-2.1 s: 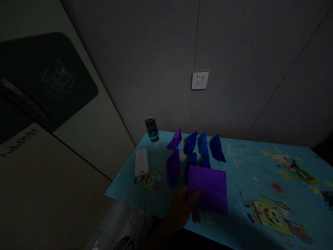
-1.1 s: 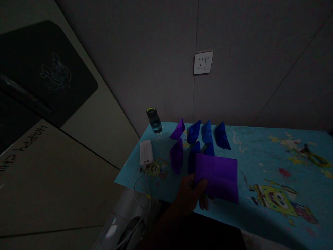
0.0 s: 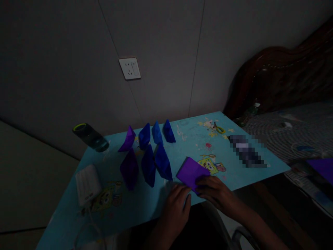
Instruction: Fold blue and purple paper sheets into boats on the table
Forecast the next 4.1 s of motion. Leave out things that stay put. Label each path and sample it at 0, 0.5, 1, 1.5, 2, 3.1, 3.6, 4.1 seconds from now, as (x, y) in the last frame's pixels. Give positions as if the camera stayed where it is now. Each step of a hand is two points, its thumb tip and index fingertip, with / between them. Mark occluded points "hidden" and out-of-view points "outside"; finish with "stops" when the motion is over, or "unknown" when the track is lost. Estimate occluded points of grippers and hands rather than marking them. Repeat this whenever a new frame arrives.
purple paper sheet / boat: (193, 174) (194, 175) (195, 177) (194, 181) (202, 202) (201, 187) (205, 188) (169, 164)
left hand: (188, 195)/(194, 189) (179, 179)/(188, 171) (187, 180)/(191, 170) (189, 188)/(191, 174) (192, 205)/(200, 196) (202, 203)/(198, 179) (200, 194)/(200, 194) (162, 173)/(153, 160)
right hand: (200, 197)/(195, 193) (197, 168)/(194, 169) (195, 164)/(189, 162) (197, 195)/(189, 171) (221, 199)/(202, 197) (212, 200)/(202, 183) (212, 182)/(211, 179) (173, 174)/(170, 173)

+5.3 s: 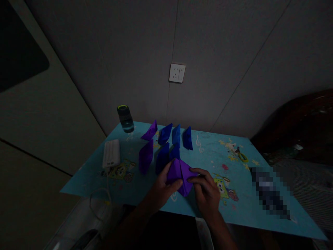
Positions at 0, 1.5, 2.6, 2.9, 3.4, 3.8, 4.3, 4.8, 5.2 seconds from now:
purple paper sheet / boat: (181, 176) (183, 180) (194, 189) (186, 188) (182, 186) (186, 184) (186, 170) (190, 166) (185, 170)
left hand: (180, 179)/(178, 161) (169, 179)/(167, 178) (187, 196)/(186, 186) (190, 200)/(189, 207) (185, 199)/(184, 203) (186, 193)/(188, 201) (187, 187)/(188, 202) (187, 184)/(192, 198) (186, 191)/(188, 186)
right hand: (197, 181)/(188, 184) (220, 173)/(213, 174) (195, 178)/(198, 182) (192, 177)/(186, 184) (190, 159)/(184, 163) (198, 159)/(189, 158) (187, 169)/(180, 178) (190, 176)/(185, 184) (189, 178)/(189, 165)

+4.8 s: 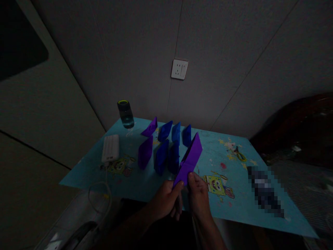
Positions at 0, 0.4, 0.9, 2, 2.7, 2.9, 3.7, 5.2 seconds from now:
purple paper sheet / boat: (188, 162) (186, 167) (184, 182) (197, 163) (189, 165) stops
left hand: (184, 180)/(189, 193) (183, 186)/(185, 182) (185, 189)/(183, 180) (166, 173)/(170, 177) (130, 159)/(132, 168) (136, 161)/(139, 167) (139, 163)/(140, 166) (140, 163)/(140, 169)
right hand: (188, 172)/(182, 180) (187, 175)/(187, 162) (187, 189)/(181, 177) (193, 182)/(189, 178) (211, 175)/(205, 175) (202, 175)/(198, 174) stops

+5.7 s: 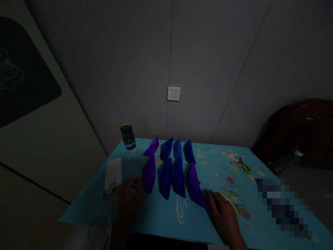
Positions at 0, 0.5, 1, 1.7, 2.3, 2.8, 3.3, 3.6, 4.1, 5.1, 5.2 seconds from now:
purple paper sheet / boat: (149, 174) (151, 173) (164, 186) (173, 205) (169, 205) (176, 204) (180, 197) (174, 190) (168, 179) (142, 206) (142, 205)
left hand: (141, 180)/(142, 180) (148, 172)/(149, 173) (162, 187)/(161, 179) (161, 193)/(162, 187) (163, 197)/(163, 190) (160, 191)/(159, 191) (146, 186)/(146, 184) (138, 184)/(137, 177) (144, 201)/(134, 182) (143, 206)/(139, 190) (143, 209)/(140, 192)
right hand: (209, 195)/(206, 195) (208, 196)/(206, 197) (193, 200)/(191, 190) (190, 191)/(186, 181) (180, 208)/(176, 187) (194, 189)/(186, 187) (215, 177)/(209, 173) (215, 181)/(207, 180) (214, 173)/(199, 170) (173, 221)/(170, 213) (179, 209)/(175, 197)

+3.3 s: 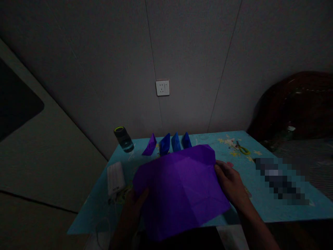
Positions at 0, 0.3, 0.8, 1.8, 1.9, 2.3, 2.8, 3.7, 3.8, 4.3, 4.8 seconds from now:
purple paper sheet / boat: (191, 174) (191, 174) (191, 174) (191, 174) (191, 174) (204, 176) (232, 178) stops
purple paper sheet / boat: (180, 190) (173, 184) (167, 174) (146, 205) (146, 204) (157, 200) (177, 197) (174, 200) stops
blue paper sheet / boat: (166, 160) (166, 160) (166, 160) (166, 160) (166, 160) (175, 164) (199, 162) (176, 158) (173, 161) (173, 176) (178, 175)
blue paper boat: (179, 170) (179, 170) (179, 170) (179, 170) (179, 170) (187, 162) (212, 160) (214, 165) stops
left hand: (148, 185)/(148, 183) (140, 184)/(138, 178) (148, 199)/(136, 183) (148, 204)/(142, 189) (149, 206)/(144, 191) (160, 200)/(158, 184) (181, 194)/(177, 179) (166, 166)/(166, 156) (165, 166)/(162, 154) (171, 171)/(174, 162) (178, 179)/(177, 162)
right hand: (213, 164)/(207, 161) (213, 169)/(207, 168) (211, 162)/(197, 160) (179, 213)/(174, 206) (182, 201)/(177, 190) (172, 189)/(173, 177) (212, 182)/(200, 177) (187, 179)/(177, 171) (180, 183)/(171, 176) (181, 177)/(177, 174) (183, 176)/(184, 172)

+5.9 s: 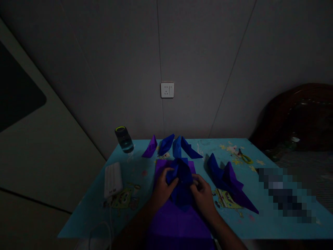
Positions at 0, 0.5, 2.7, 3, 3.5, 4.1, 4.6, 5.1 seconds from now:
blue paper sheet / boat: (181, 183) (179, 181) (172, 203) (175, 208) (176, 208) (175, 206) stops
left hand: (175, 178)/(174, 170) (167, 173)/(169, 169) (150, 229)/(149, 217) (144, 224)/(143, 202) (155, 238)/(161, 224) (142, 225)/(150, 215) (158, 236)/(157, 214) (157, 240)/(157, 218)
right hand: (189, 183)/(187, 179) (194, 176)/(190, 172) (198, 219)/(194, 186) (203, 217)/(204, 184) (204, 246)/(196, 218) (198, 247)/(192, 220) (198, 243)/(191, 225) outside/(186, 236)

